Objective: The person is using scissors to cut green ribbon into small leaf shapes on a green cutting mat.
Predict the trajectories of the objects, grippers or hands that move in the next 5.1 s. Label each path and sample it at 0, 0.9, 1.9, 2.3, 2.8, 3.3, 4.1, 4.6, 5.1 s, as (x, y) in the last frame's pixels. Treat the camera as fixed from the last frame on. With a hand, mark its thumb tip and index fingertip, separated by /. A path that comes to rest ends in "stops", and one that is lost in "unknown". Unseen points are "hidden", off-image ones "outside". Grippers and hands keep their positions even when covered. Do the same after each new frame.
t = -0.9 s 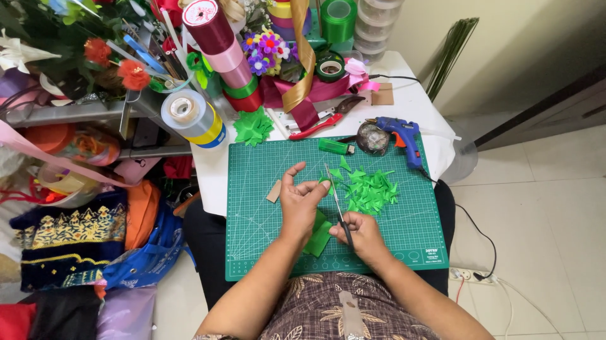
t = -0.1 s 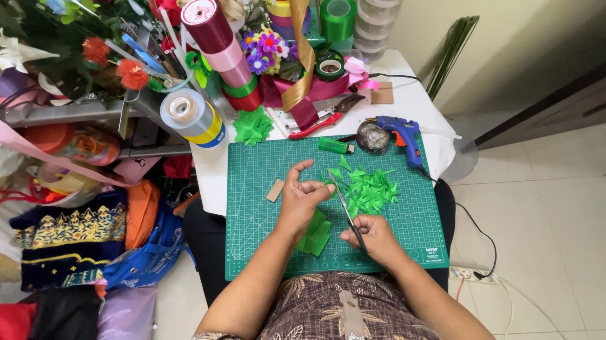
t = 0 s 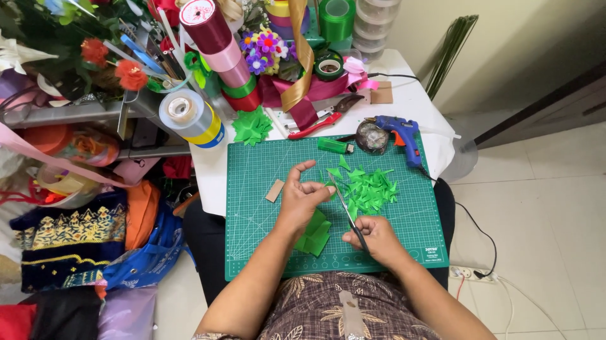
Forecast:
black-handled scissors: (348, 215) (367, 193) (380, 193) (368, 188) (342, 216) (344, 215) (344, 213) (348, 217) (350, 219)
small green ribbon piece: (330, 186) (349, 209) (351, 197) (338, 187) (327, 180) (330, 182) (329, 183) (330, 187) (332, 191)
left hand: (334, 190)/(315, 164) (353, 215)/(347, 174) (350, 198)/(327, 172) (339, 189)/(310, 166) (326, 183)/(299, 165) (332, 186)/(305, 166) (330, 187)/(305, 164) (331, 190)/(309, 163) (335, 196)/(316, 167)
right hand: (343, 237)/(353, 238) (353, 209)/(352, 216) (355, 199)/(364, 196) (344, 207)/(353, 204) (332, 238)/(334, 233) (333, 234)/(337, 233) (337, 235)/(346, 237) (342, 240)/(352, 241) (342, 242)/(351, 241)

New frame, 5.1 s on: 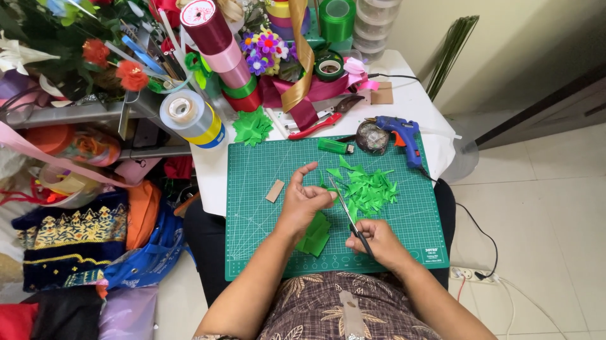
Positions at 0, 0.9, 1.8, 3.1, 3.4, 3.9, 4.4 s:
black-handled scissors: (350, 219) (355, 223) (357, 223) (374, 170) (370, 167) (358, 176) (360, 178)
left hand: (335, 196)/(317, 167) (335, 204)/(326, 170) (334, 204)/(331, 169) (337, 183)/(341, 185) (325, 174)/(334, 182) (328, 186)/(320, 175) (331, 192)/(322, 176)
right hand: (343, 242)/(351, 241) (348, 245)/(359, 245) (352, 245)/(364, 247) (345, 193)/(357, 187) (341, 191)/(352, 185) (334, 197)/(346, 188) (336, 200)/(348, 191)

